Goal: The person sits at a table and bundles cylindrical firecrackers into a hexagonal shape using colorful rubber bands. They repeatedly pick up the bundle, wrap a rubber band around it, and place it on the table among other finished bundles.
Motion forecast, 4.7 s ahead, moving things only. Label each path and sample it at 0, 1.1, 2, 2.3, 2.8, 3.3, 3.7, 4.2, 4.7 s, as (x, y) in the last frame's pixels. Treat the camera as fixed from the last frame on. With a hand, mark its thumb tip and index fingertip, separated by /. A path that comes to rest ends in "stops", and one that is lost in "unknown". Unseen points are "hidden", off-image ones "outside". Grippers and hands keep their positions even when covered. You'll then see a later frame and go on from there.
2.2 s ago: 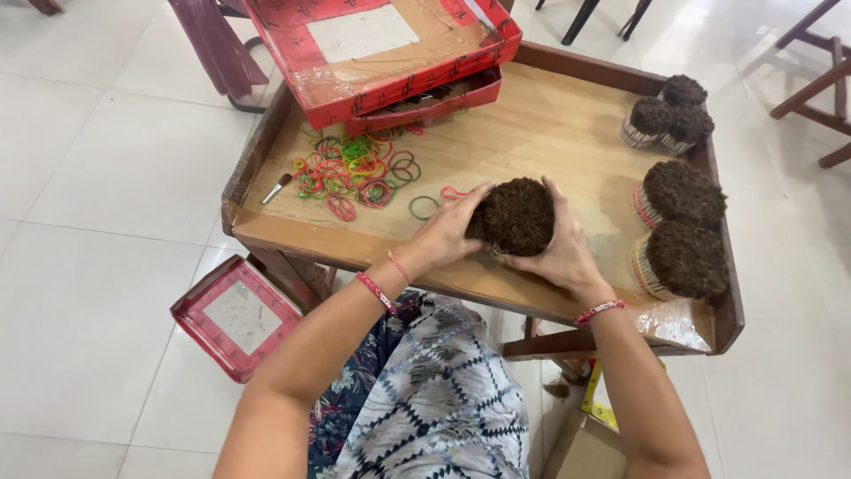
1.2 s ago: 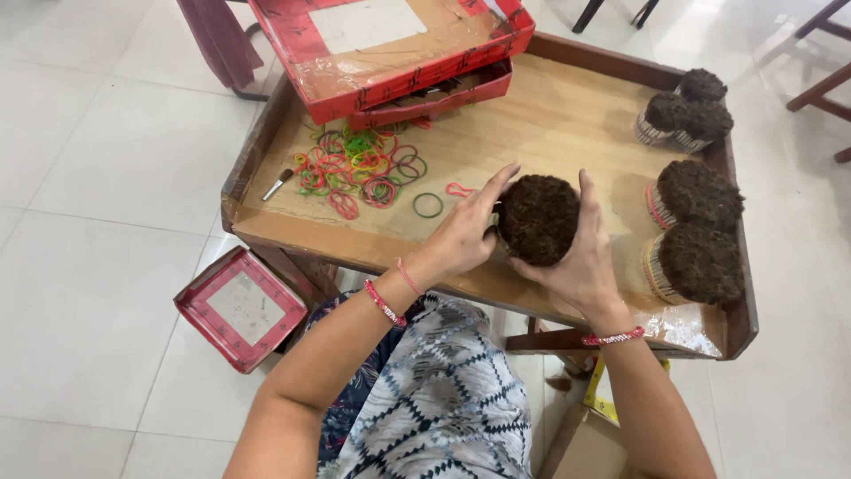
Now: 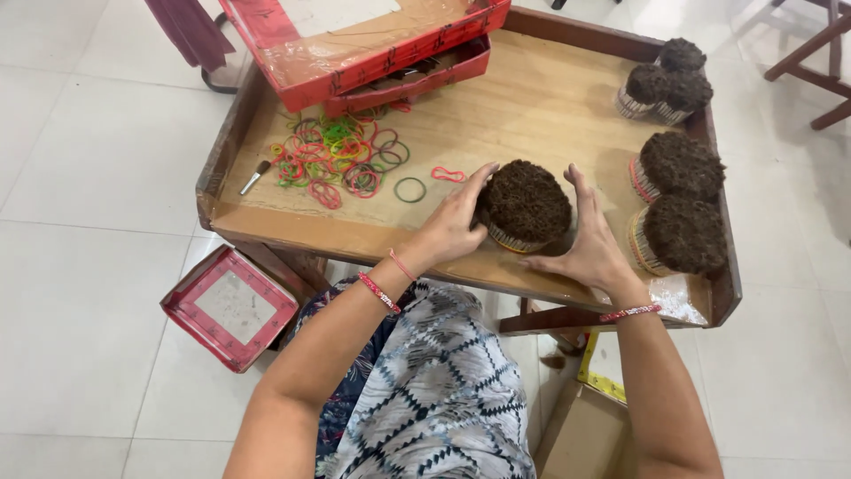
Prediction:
bundle of metal tubes with brown bristles: (523, 208) (528, 202) (519, 206) (519, 206) (515, 202) (622, 206) (542, 209) (535, 205) (510, 209)
red rubber band: (448, 174) (515, 241) (504, 240) (501, 240) (486, 219) (648, 200) (517, 224) (511, 222) hidden
left hand: (477, 221)/(492, 160) (490, 239)/(503, 206) (469, 184)/(496, 159) (469, 189)/(484, 171) (457, 216)/(467, 197) (465, 229)/(476, 213) (465, 237)/(477, 223) (465, 239)/(478, 228) (468, 228)/(479, 166)
right hand: (524, 266)/(574, 169) (495, 259)/(527, 209) (556, 257)/(563, 182) (539, 254)/(554, 198) (497, 239)/(528, 160) (660, 214)/(624, 175) (519, 244)/(548, 161) (516, 232)/(547, 159) (493, 256)/(539, 151)

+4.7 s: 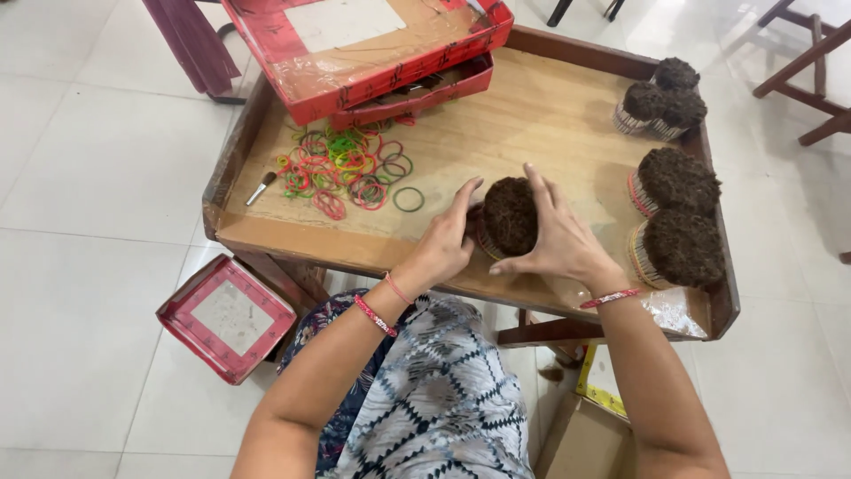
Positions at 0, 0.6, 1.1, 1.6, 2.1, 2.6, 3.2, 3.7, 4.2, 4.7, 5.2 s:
bundle of metal tubes with brown bristles: (509, 218) (500, 212) (527, 252) (502, 334) (495, 218) (500, 217) (520, 293) (511, 301) (507, 310) (511, 306) (506, 312)
red rubber band: hidden hidden (530, 244) (530, 296) (474, 234) (479, 233) (554, 273) (539, 261) (532, 272) (536, 266) (531, 272)
left hand: (467, 237)/(479, 176) (464, 223)/(474, 168) (504, 302)/(470, 206) (491, 398)/(478, 288) (433, 336)/(423, 285) (438, 305)/(436, 267) (518, 359)/(503, 250) (506, 359)/(491, 253) (506, 365)/(498, 265) (497, 366)/(488, 260) (497, 366)/(468, 267)
right hand: (492, 265)/(538, 162) (491, 250)/(514, 163) (520, 282)/(513, 207) (572, 329)/(515, 275) (480, 258)/(496, 182) (486, 255)/(502, 185) (588, 285)/(527, 249) (574, 289)/(529, 255) (561, 292)/(513, 266) (574, 294)/(517, 260) (569, 299)/(514, 262)

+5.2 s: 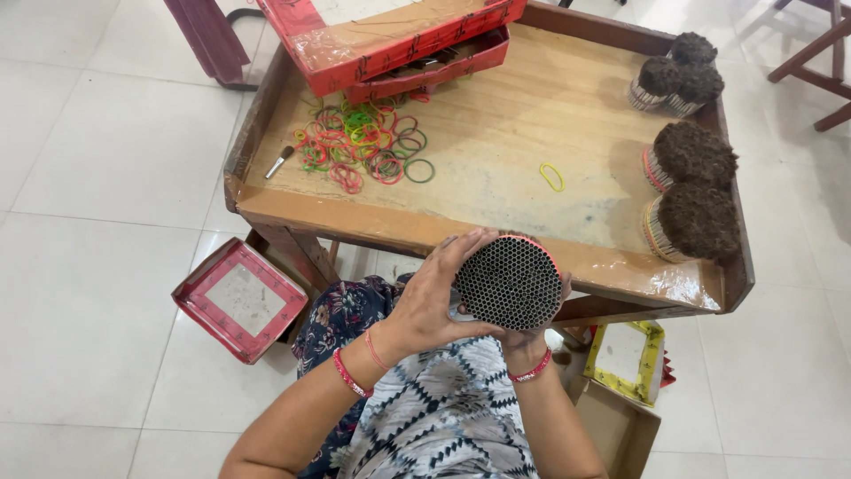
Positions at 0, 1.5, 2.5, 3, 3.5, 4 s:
bundle of metal tubes with brown bristles: (509, 282) (490, 280) (484, 291) (480, 296) (481, 300) (482, 289)
red rubber band: (535, 243) (510, 238) (505, 248) stops
left hand: (500, 334)/(472, 234) (490, 335)/(471, 242) (460, 352)/(474, 241) (460, 356)/(477, 242) (454, 355)/(496, 250) (470, 344)/(459, 241)
right hand: (571, 273)/(516, 237) (545, 284)/(496, 240) (540, 275)/(492, 248) (533, 276)/(493, 254) (529, 270)/(493, 247) (540, 274)/(486, 243)

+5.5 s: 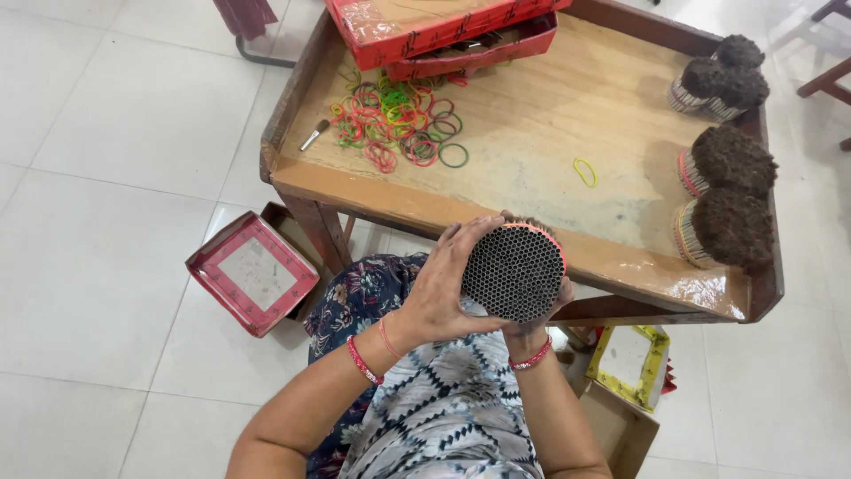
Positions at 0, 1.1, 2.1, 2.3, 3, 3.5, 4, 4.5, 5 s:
red rubber band: (555, 243) (549, 237) (540, 238) (539, 235) (536, 238) (533, 241) (552, 263) (528, 304) (566, 232)
left hand: (509, 324)/(485, 222) (523, 315)/(494, 215) (510, 322)/(502, 218) (508, 325)/(501, 218) (501, 325)/(495, 223) (499, 323)/(503, 225) (516, 330)/(482, 216) (519, 324)/(491, 209) (522, 322)/(480, 220)
right hand: (567, 276)/(531, 220) (565, 272)/(529, 217) (564, 256)/(522, 221) (564, 256)/(518, 222) (558, 255)/(510, 228) (554, 254)/(510, 229) (565, 287)/(541, 223) (565, 282)/(541, 215) (590, 277)/(540, 210)

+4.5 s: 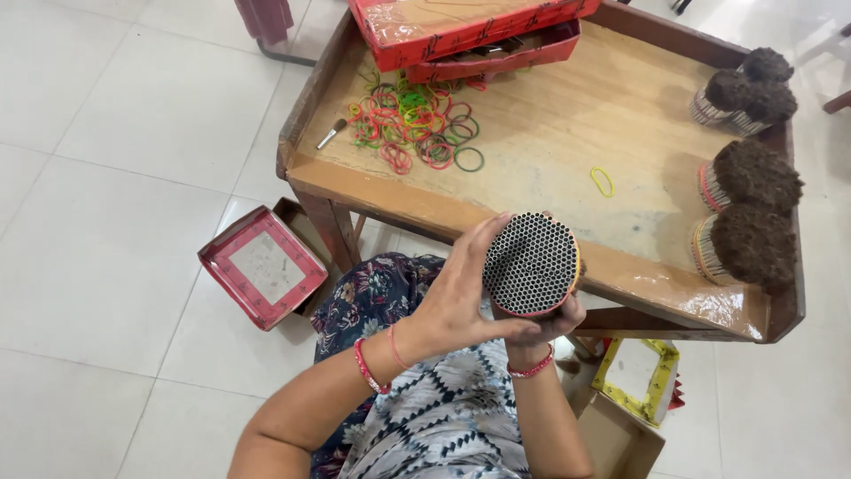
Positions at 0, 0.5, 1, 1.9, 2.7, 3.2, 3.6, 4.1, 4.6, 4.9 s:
bundle of metal tubes with brown bristles: (532, 265) (537, 270) (534, 276) (530, 274) (582, 239) (534, 183) (554, 188) (675, 278) (617, 304) (569, 325)
red rubber band: (539, 314) (581, 243) (576, 247) (570, 243) (615, 231) (510, 195) (527, 197) (734, 271) (572, 277) (537, 283)
yellow rubber band: (601, 181) (601, 181) (601, 181) (601, 181) (601, 181) hidden hidden hidden (564, 243) (531, 267)
left hand: (529, 334)/(507, 216) (532, 332)/(494, 227) (531, 331)/(502, 228) (527, 331)/(502, 228) (496, 298)/(465, 219) (437, 271)/(432, 234) (459, 188)/(459, 161) (606, 187)/(619, 178) (548, 235)/(558, 222) (510, 272)/(533, 255)
right hand: (578, 294)/(556, 224) (603, 289)/(554, 219) (594, 296)/(551, 228) (595, 287)/(551, 231) (603, 270)/(586, 191) (513, 217)/(546, 145) (529, 220)/(563, 151) (750, 293)/(682, 228) (686, 317)/(610, 246) (643, 332)/(560, 268)

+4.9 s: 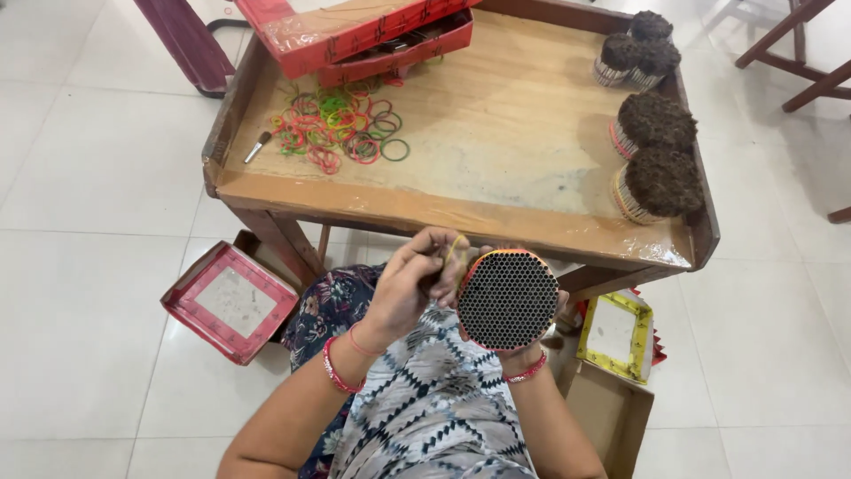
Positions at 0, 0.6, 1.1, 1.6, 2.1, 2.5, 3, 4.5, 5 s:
bundle of metal tubes with brown bristles: (508, 299) (507, 301) (527, 282) (601, 248) (502, 288) (472, 284) (456, 293) (493, 172) (485, 165)
red rubber band: (472, 266) (522, 291) (501, 319) (575, 262) (454, 320) (502, 282) (451, 282) (474, 188) (461, 178)
yellow rubber band: (453, 249) (518, 291) (543, 332) (499, 322) (392, 280) (429, 291) (428, 290) hidden hidden
left hand: (438, 259)/(457, 239) (507, 370)/(517, 258) (516, 372)/(516, 345) (426, 429)/(416, 408) (380, 270)/(360, 212) (459, 355)/(425, 238) (455, 339)/(428, 233) (413, 278)/(415, 274) (403, 291)/(405, 285)
right hand: (572, 292)/(492, 249) (522, 313)/(489, 281) (585, 297)/(547, 254) (659, 266)/(607, 212) (568, 312)/(495, 233) (472, 342)/(520, 224) (425, 347)/(463, 268) (494, 220)/(482, 135) (459, 199)/(474, 132)

